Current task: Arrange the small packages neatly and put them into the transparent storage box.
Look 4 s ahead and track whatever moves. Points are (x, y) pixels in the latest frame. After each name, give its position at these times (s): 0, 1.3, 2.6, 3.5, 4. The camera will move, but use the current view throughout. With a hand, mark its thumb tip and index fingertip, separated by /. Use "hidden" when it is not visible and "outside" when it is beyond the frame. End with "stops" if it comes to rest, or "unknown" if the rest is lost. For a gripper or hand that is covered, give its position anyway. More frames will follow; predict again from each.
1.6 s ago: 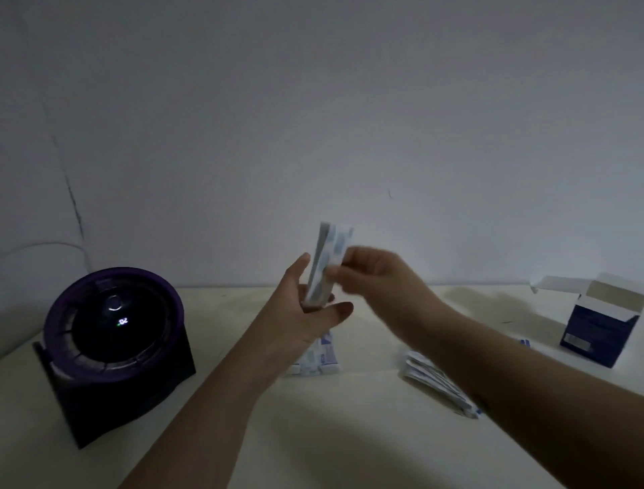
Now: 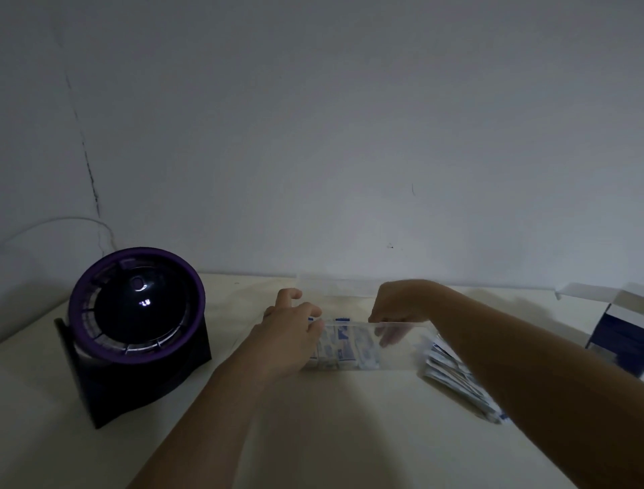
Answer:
stack of blue-and-white bandage packets: hidden (512, 348) (400, 369) (376, 391) (371, 379)
left hand: (319, 314)/(320, 308) (457, 388)/(469, 376) (387, 353)/(408, 347) (375, 363)/(387, 354) (351, 340)/(373, 354)
right hand: (372, 325)/(376, 330) (515, 362)/(518, 351) (406, 362)/(394, 355) (414, 361)/(404, 377) (385, 372)/(404, 399)

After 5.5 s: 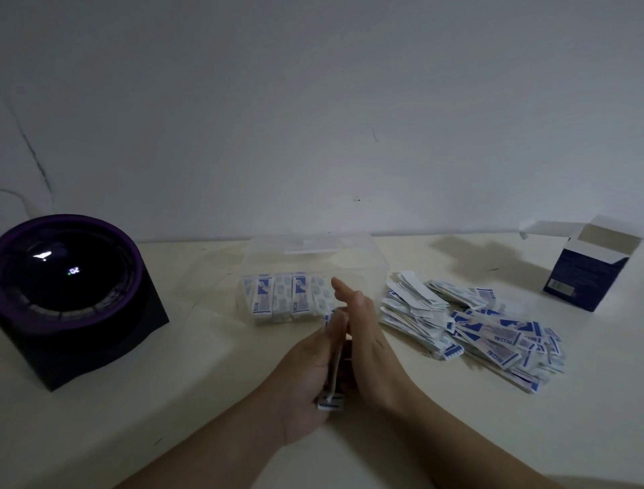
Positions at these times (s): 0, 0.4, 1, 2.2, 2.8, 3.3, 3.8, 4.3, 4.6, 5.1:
stack of blue-and-white bandage packets: (332, 363) (320, 345) (327, 354) (330, 351) (319, 340) (312, 334) (329, 343) (328, 350) (337, 331) (345, 342)
small bunch of blue-and-white bandage packets: hidden hidden (496, 335) (430, 304) (359, 315) (383, 310) (331, 326) hidden hidden hidden
left hand: (349, 308)/(379, 330) (314, 300)/(341, 314) (325, 319)/(345, 325) (353, 325)/(354, 317) (341, 326)/(347, 320) (334, 322)/(341, 318) (325, 298)/(359, 311) (354, 335)/(366, 325) (360, 348)/(374, 332) (364, 362)/(387, 341)
right hand: (357, 290)/(330, 270) (293, 387)/(312, 287) (362, 327)/(341, 306) (411, 292)/(403, 293) (350, 306)/(333, 306) (373, 301)/(359, 298) (332, 311)/(314, 313) (320, 416)/(314, 270) (323, 388)/(302, 300) (326, 405)/(302, 319)

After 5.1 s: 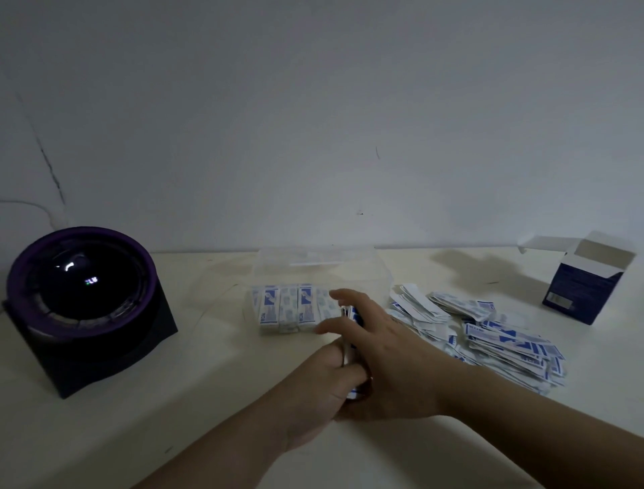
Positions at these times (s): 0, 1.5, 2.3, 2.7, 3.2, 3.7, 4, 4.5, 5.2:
stack of blue-and-white bandage packets: (352, 351) (325, 186) (340, 253) (337, 292) (338, 302) (345, 295) stops
bunch of blue-and-white bandage packets: hidden hidden hidden hidden hidden hidden (448, 300) (456, 292) (467, 281)
left hand: (370, 371)/(392, 351) (341, 225)/(341, 199) (303, 266)/(315, 266) (303, 279)/(310, 284) (308, 281)/(313, 290) (307, 272)/(310, 279) (320, 249)/(336, 248) (357, 266)/(375, 258) (380, 289)/(403, 283)
right hand: (334, 413)/(311, 329) (325, 199)/(317, 206) (348, 253)/(352, 255) (339, 283)/(350, 281) (342, 294)/(352, 293) (344, 257)/(352, 262) (408, 253)/(404, 252) (432, 294)/(445, 281) (456, 286)/(452, 268)

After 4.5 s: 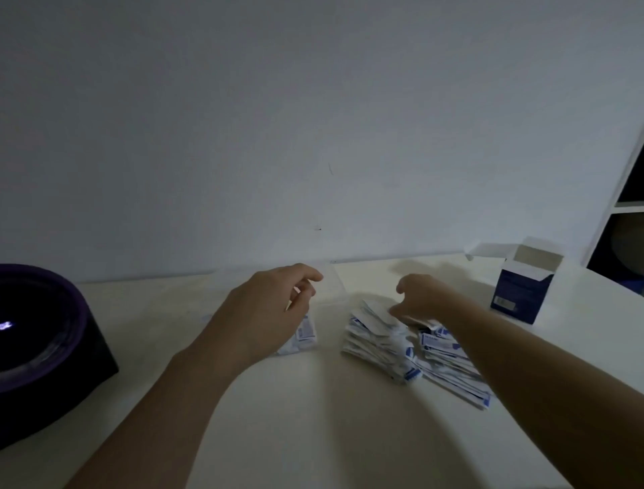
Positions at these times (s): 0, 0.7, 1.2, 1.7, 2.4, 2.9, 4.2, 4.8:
bunch of blue-and-white bandage packets: (408, 305) (418, 293) (315, 347) (322, 361) (322, 353) (322, 359) (315, 338) (329, 338)
left hand: (308, 287)/(325, 278) (332, 309)/(354, 302) (317, 346)/(337, 339) (324, 353)/(334, 338) (322, 347)/(325, 339) (310, 341)/(330, 347) (316, 332)/(314, 331) (301, 336)/(315, 335)
right hand: (389, 307)/(401, 293) (409, 299)/(405, 280) (309, 361)/(308, 319) (325, 345)/(327, 348) (337, 336)/(326, 349) (336, 337)/(328, 348) (365, 320)/(350, 323) (330, 338)/(326, 339)

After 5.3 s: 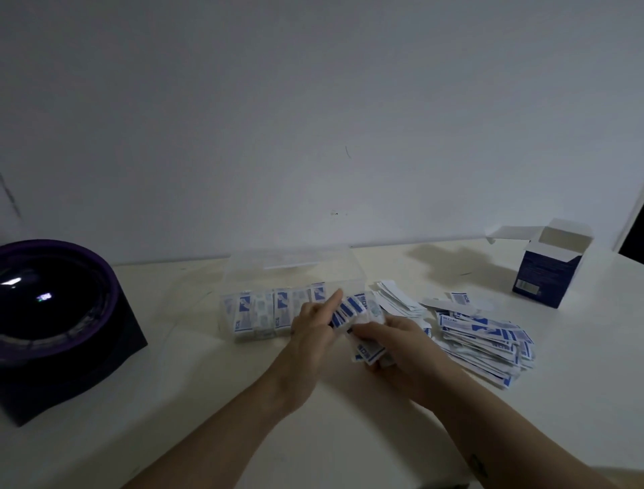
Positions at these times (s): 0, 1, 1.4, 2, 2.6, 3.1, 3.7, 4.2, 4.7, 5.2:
bunch of blue-and-white bandage packets: (358, 323) (332, 329) (321, 333) (312, 335) (320, 344) (322, 338) (341, 349) (341, 343) (313, 325) (306, 321)
single pale patterned bandage packet: hidden (361, 312) (369, 308) (360, 319) (377, 324) (361, 366) stops
left hand: (341, 321)/(344, 282) (324, 306)/(346, 309) (331, 318)/(335, 307) (330, 316)/(336, 299) (322, 322)/(338, 315) (337, 321)/(335, 309) (365, 342)/(380, 330) (359, 344)/(381, 334) (324, 305)/(339, 304) (319, 307)/(332, 302)
right hand: (348, 331)/(345, 327) (339, 325)/(331, 314) (338, 321)/(337, 314) (332, 335)/(334, 332) (365, 311)/(357, 323) (352, 313)/(358, 291) (343, 305)/(335, 297) (322, 391)/(306, 319) (399, 287)/(410, 279) (411, 293)/(415, 300)

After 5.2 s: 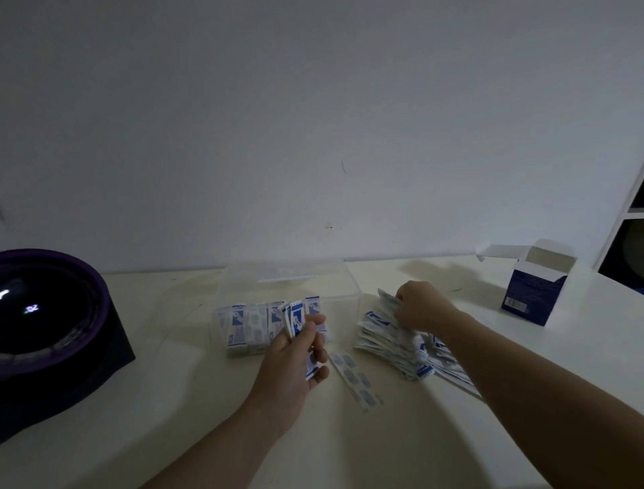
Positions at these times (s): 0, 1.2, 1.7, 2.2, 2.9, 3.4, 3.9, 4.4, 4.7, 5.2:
bunch of blue-and-white bandage packets: (302, 337) (325, 345) (329, 360) (325, 352) (282, 322) (304, 342) stops
thin bunch of pale bandage packets: (394, 301) (361, 366) (366, 373) (355, 343) (362, 335) (357, 386) stops
single white bandage packet: hidden hidden hidden hidden hidden hidden (390, 309) (412, 292) (392, 317) (345, 374)
left hand: (314, 322)/(328, 318) (378, 350)/(370, 342) (363, 353)/(356, 363) (359, 343)/(364, 358) (308, 306)/(309, 319) (323, 328)/(331, 338) (321, 329)/(331, 332) (318, 327)/(328, 331) (315, 326)/(326, 329) (320, 333)/(324, 341)
right hand: (404, 309)/(408, 315) (356, 385)/(335, 381) (335, 437)/(342, 292) (341, 388)/(358, 269) (360, 336)/(366, 355) (381, 306)/(377, 305) (412, 315)/(404, 301) (411, 306)/(416, 309) (388, 325)/(384, 308) (334, 372)/(356, 364)

